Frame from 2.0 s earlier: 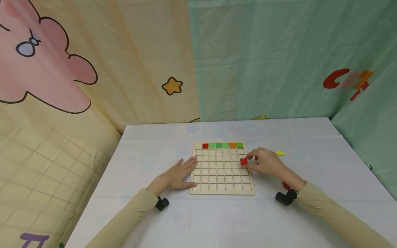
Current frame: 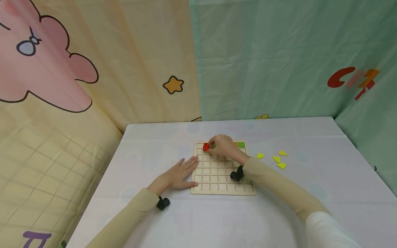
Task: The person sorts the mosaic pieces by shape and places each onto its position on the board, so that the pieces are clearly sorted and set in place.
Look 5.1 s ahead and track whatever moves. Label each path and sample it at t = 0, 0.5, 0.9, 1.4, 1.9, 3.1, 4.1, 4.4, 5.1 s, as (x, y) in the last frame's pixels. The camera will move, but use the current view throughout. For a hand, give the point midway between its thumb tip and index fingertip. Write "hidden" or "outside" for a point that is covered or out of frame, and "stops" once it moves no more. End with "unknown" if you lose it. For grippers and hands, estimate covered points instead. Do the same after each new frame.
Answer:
right hand: (207, 149) (202, 148) (200, 147) (200, 146) (200, 146) (223, 136) (249, 144) (255, 149) (262, 156)

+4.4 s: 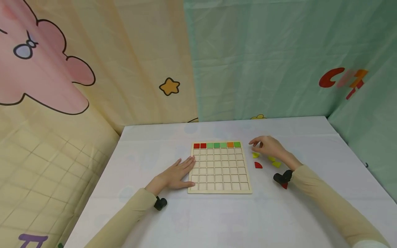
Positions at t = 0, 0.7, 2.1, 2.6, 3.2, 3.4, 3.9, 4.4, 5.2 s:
yellow quarter-circle tile: (256, 156) (256, 156) (255, 157) (253, 155) (249, 151) (247, 151) (241, 149) stops
right hand: (250, 148) (257, 155) (257, 159) (256, 157) (251, 153) (249, 152) (243, 151) (240, 151) (240, 151)

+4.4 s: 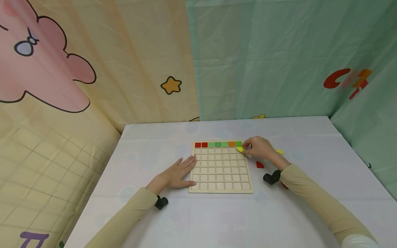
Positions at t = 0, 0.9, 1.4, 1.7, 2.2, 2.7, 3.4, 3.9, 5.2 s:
right hand: (242, 151) (241, 151) (241, 150) (243, 149) (253, 148) (262, 146) (275, 147) (280, 151) (282, 156)

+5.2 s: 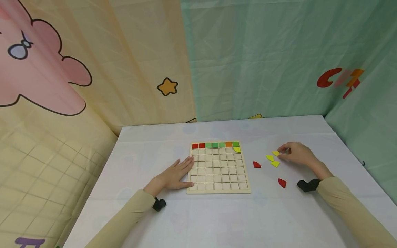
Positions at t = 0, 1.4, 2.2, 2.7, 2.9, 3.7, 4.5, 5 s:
yellow quarter-circle tile: (276, 153) (255, 149) (240, 148) (233, 149) (231, 149) stops
right hand: (279, 155) (258, 152) (242, 151) (234, 152) (233, 152) stops

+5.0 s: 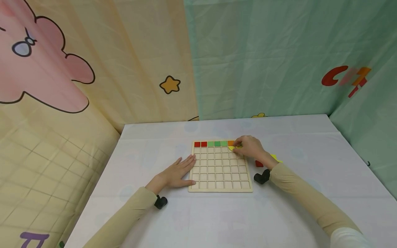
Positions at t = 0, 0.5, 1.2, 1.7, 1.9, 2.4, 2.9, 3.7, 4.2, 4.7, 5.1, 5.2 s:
yellow quarter-circle tile: hidden hidden (273, 157) (273, 157) (273, 157) (273, 156) (273, 156) (270, 156) (269, 155) (264, 153) (255, 151) (254, 150)
right hand: (233, 149) (241, 146) (258, 146) (269, 149) (272, 151) (276, 157) (276, 159) (273, 158) (272, 158) (267, 156) (257, 153) (256, 153)

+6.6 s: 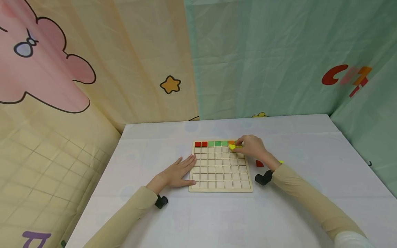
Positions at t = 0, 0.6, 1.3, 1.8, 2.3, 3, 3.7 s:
right hand: (234, 149) (228, 151) (226, 151) (225, 150) (226, 150) (231, 148) (250, 147)

